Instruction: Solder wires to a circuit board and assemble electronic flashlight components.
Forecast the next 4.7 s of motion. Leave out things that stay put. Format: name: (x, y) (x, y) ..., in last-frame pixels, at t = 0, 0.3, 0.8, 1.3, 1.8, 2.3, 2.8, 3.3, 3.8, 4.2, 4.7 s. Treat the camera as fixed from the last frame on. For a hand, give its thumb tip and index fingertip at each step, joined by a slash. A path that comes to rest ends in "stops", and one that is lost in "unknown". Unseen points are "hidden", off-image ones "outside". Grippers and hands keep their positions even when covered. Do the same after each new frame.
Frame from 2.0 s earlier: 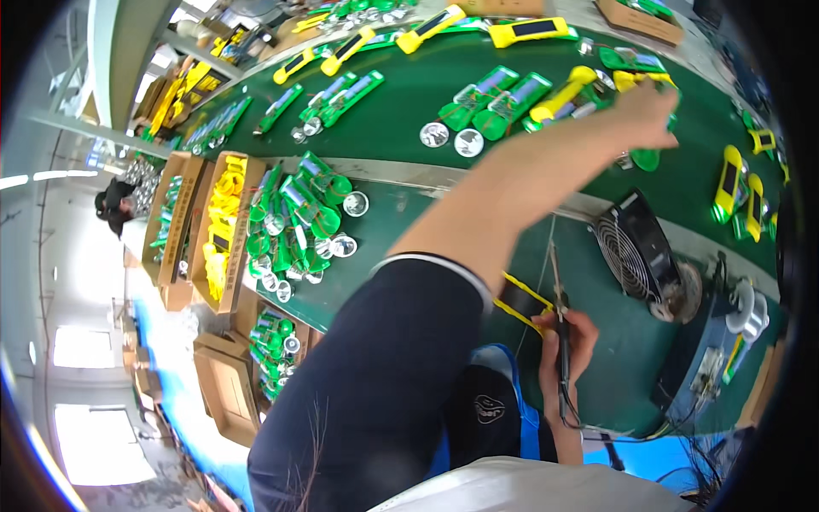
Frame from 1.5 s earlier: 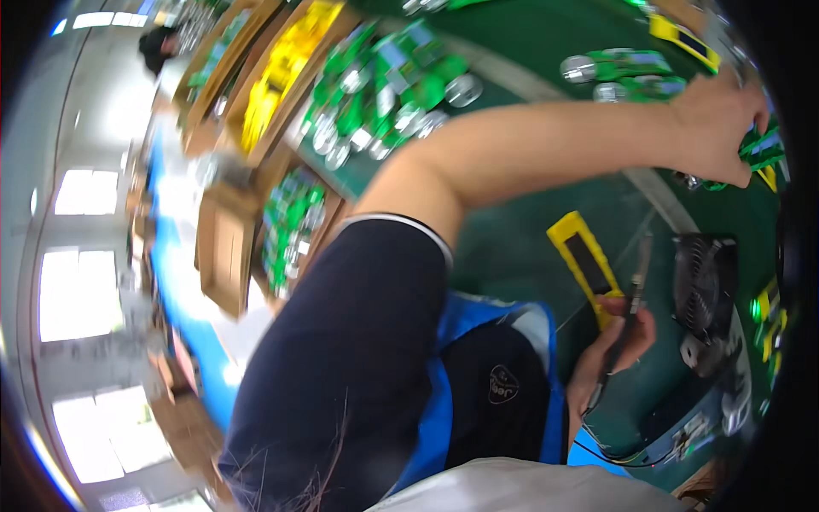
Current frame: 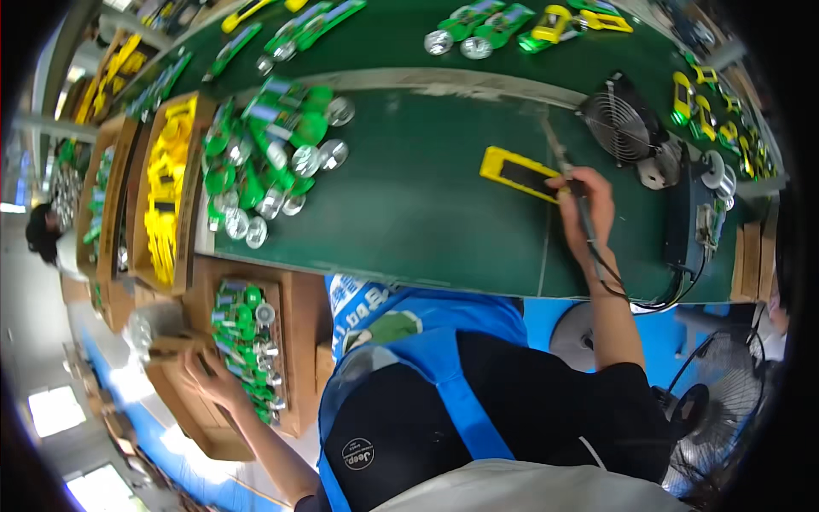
soldering iron: (578, 198) (549, 196) (562, 203) (613, 184) (597, 242) (582, 244) (570, 241) (584, 235) (605, 187) (569, 189) (588, 206)
yellow flashlight shell: (525, 175) (517, 177) (525, 179) (518, 138) (518, 138) (518, 138) (518, 138) (518, 138) (518, 138) (522, 146) (535, 176)
green flashlight body with circuit board: (502, 28) (502, 28) (463, 68) (491, 184) (508, 194) (506, 195) (505, 194) (508, 193) (476, 198) stops
left hand: (213, 357)/(196, 355) (478, 22)/(478, 6) (483, 67)/(491, 50) (480, 221)/(474, 170) (493, 208)/(501, 199) (490, 201)/(491, 193) (488, 200)/(488, 195) (487, 199)/(487, 194) (541, 197)/(535, 188) (500, 160)/(501, 160) (495, 164)/(493, 163)
right hand: (566, 194)/(577, 170) (537, 205)/(552, 183) (546, 205)/(561, 185) (596, 190)/(615, 168) (608, 241)/(599, 238) (582, 236)/(581, 234) (575, 243)/(578, 238) (596, 236)/(592, 232) (600, 194)/(612, 180) (555, 182)/(564, 161) (592, 202)/(589, 201)

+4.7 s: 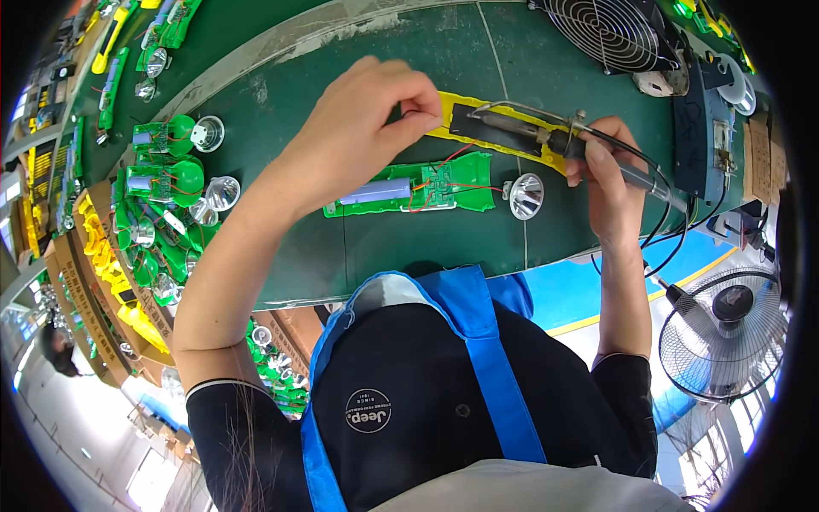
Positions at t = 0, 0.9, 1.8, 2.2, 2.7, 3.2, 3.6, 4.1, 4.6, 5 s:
soldering iron: (582, 147) (563, 153) (583, 154) (608, 129) (576, 131) (594, 157) (591, 158) (617, 154) stops
yellow flashlight shell: (496, 129) (489, 128) (496, 130) (504, 133) (480, 137) (478, 143) (475, 143) (472, 142) (468, 135) (468, 126)
green flashlight body with circuit board: (412, 188) (412, 188) (412, 188) (412, 188) (412, 188) (412, 188) (412, 188) (412, 188) (430, 176) (427, 170)
left hand: (431, 120)/(428, 117) (438, 116)/(432, 115) (442, 112)/(432, 109) (453, 148)/(455, 140) (482, 159)/(485, 149) (488, 144)/(476, 146) (486, 142)/(474, 146) (486, 140)/(475, 143) (474, 138)/(463, 139) (334, 233)/(343, 221)
right hand: (588, 144)/(583, 134) (564, 141)/(562, 138) (599, 157)/(587, 141) (615, 143)/(613, 120) (599, 134)/(582, 112) (600, 143)/(595, 144) (595, 149)/(591, 146) (631, 154)/(613, 146) (633, 171)/(614, 155) (637, 173)/(622, 156)

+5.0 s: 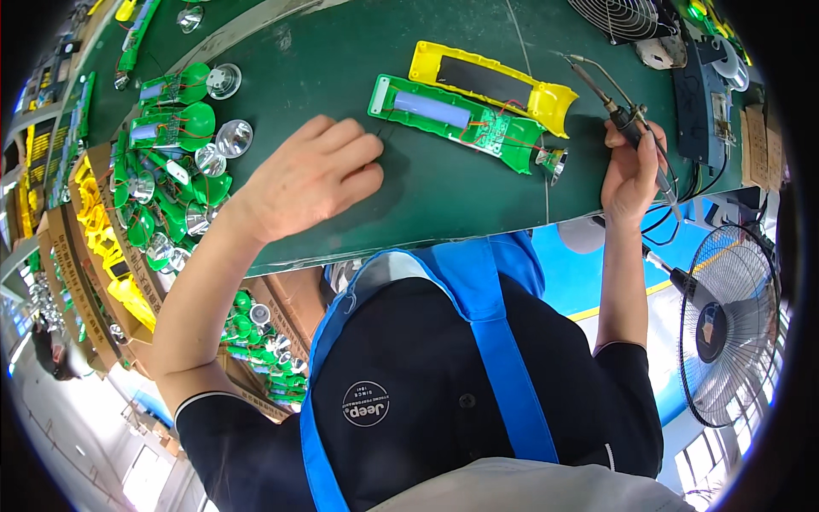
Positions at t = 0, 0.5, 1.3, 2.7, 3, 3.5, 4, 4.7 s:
soldering iron: (627, 125) (621, 130) (586, 139) (628, 130) (630, 138) (630, 138) (645, 87) (648, 83)
yellow flashlight shell: (490, 84) (490, 84) (490, 84) outside outside stops
green flashlight body with circuit board: (457, 122) (480, 129) (480, 134) outside outside outside stops
green flashlight body with circuit board: hidden hidden hidden outside outside outside (349, 180) (349, 180)
bunch of yellow flashlight shells: hidden hidden hidden hidden hidden hidden (131, 341) (141, 299)
left hand: (356, 184)/(369, 170) (462, 138)/(471, 131) (467, 132)/(460, 133) outside outside outside (169, 255)/(159, 235) (160, 300)/(123, 250)
right hand: (650, 139)/(635, 124) (640, 128)/(621, 114) (590, 126)/(585, 125) (655, 137)/(635, 132) (652, 138)/(636, 141) (652, 144)/(633, 138) (664, 113)/(644, 95) (666, 111)/(645, 114)

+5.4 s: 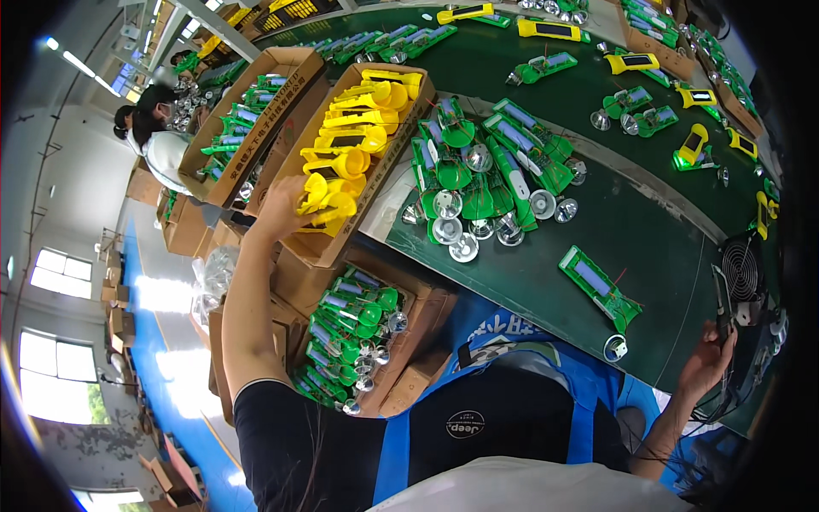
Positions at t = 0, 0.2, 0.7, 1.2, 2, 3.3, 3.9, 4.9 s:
soldering iron: (723, 323) (721, 334) (722, 357) (718, 355) (706, 312) (689, 377) (673, 373) (681, 373)
green flashlight body with circuit board: (600, 288) (600, 288) (600, 288) (600, 288) (600, 288) (650, 325) stops
bunch of yellow flashlight shells: (328, 198) (315, 163) (654, 212) (688, 236) (667, 261) stops
left hand: (310, 214)/(313, 178) (288, 187)/(289, 160) (615, 193)/(643, 177) (670, 251)/(698, 217) (636, 259)/(645, 254) (652, 316)/(657, 309) (638, 326)/(646, 323) (641, 326)/(648, 324)
right hand: (732, 341)/(724, 329) (729, 345)/(725, 329) (729, 369)/(729, 354) (724, 367)/(723, 352) (715, 324)/(713, 306) (701, 386)/(697, 376) (680, 374)/(679, 368) (688, 378)/(686, 370)

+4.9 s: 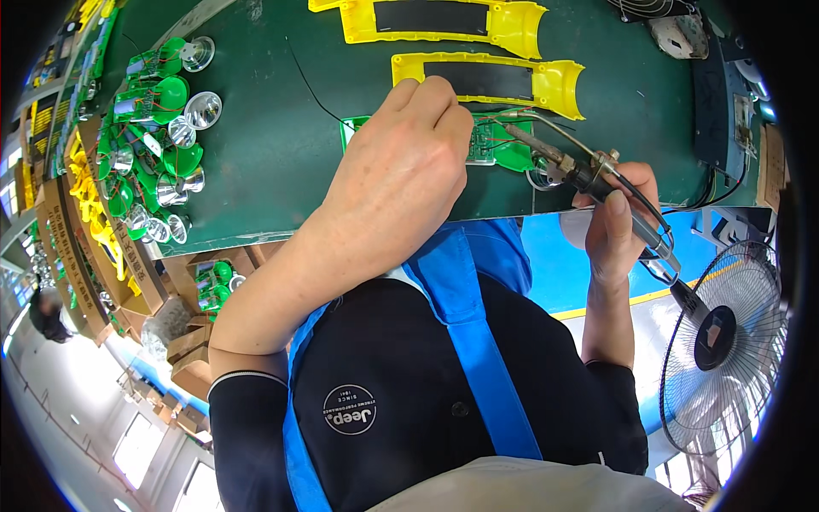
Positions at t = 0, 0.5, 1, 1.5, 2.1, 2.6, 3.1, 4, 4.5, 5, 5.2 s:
soldering iron: (594, 184) (633, 166) (552, 116) (587, 122) (566, 124) (593, 125) (622, 124) (610, 121) (593, 115) (638, 125) (639, 124)
green flashlight body with circuit board: (461, 141) (410, 162) stops
yellow flashlight shell: (486, 82) (486, 82) (478, 80) (492, 110) (479, 107) (487, 107) (495, 106) (465, 116) stops
left hand: (444, 149)/(449, 142) (411, 157)/(417, 141) (413, 97)/(421, 84) (438, 105)/(432, 104) (428, 106)/(427, 98) (425, 107)/(427, 101) (435, 124)/(436, 113) (461, 129)/(470, 120) (468, 125)/(468, 125) (474, 119)/(467, 121) (475, 120)/(470, 120)
right hand: (612, 197)/(605, 171) (633, 206)/(653, 157) (523, 118)/(539, 82) (599, 107)/(590, 109) (569, 112)/(570, 108) (618, 123)/(600, 114) (647, 142)/(634, 117) (628, 101)/(615, 106) (597, 102)/(594, 101) (660, 122)/(635, 114) (667, 128)/(644, 118)

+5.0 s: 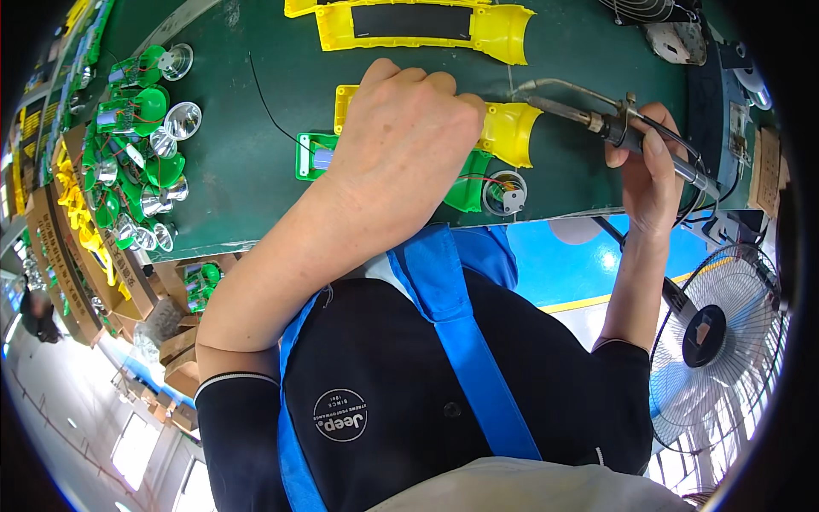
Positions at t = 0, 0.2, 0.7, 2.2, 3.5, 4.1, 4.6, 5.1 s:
soldering iron: (627, 134) (628, 133) (634, 135) (551, 174) (605, 137) (588, 133) (617, 144) (593, 137)
green flashlight body with circuit board: (397, 168) (397, 168) (397, 168) (417, 172) (400, 165) stops
left hand: (455, 127)/(448, 128) (456, 128)/(451, 127) (385, 176)/(371, 175) (392, 173)/(394, 169) (445, 133)/(455, 122) (440, 124)/(440, 125) (439, 125)/(439, 125) (445, 124)/(447, 121)
right hand: (651, 133)/(625, 123) (658, 140)/(634, 127) (666, 152)/(639, 131) (557, 164)/(554, 151) (626, 129)/(608, 119) (591, 124)/(588, 115) (625, 142)/(612, 132) (587, 174)/(606, 126)

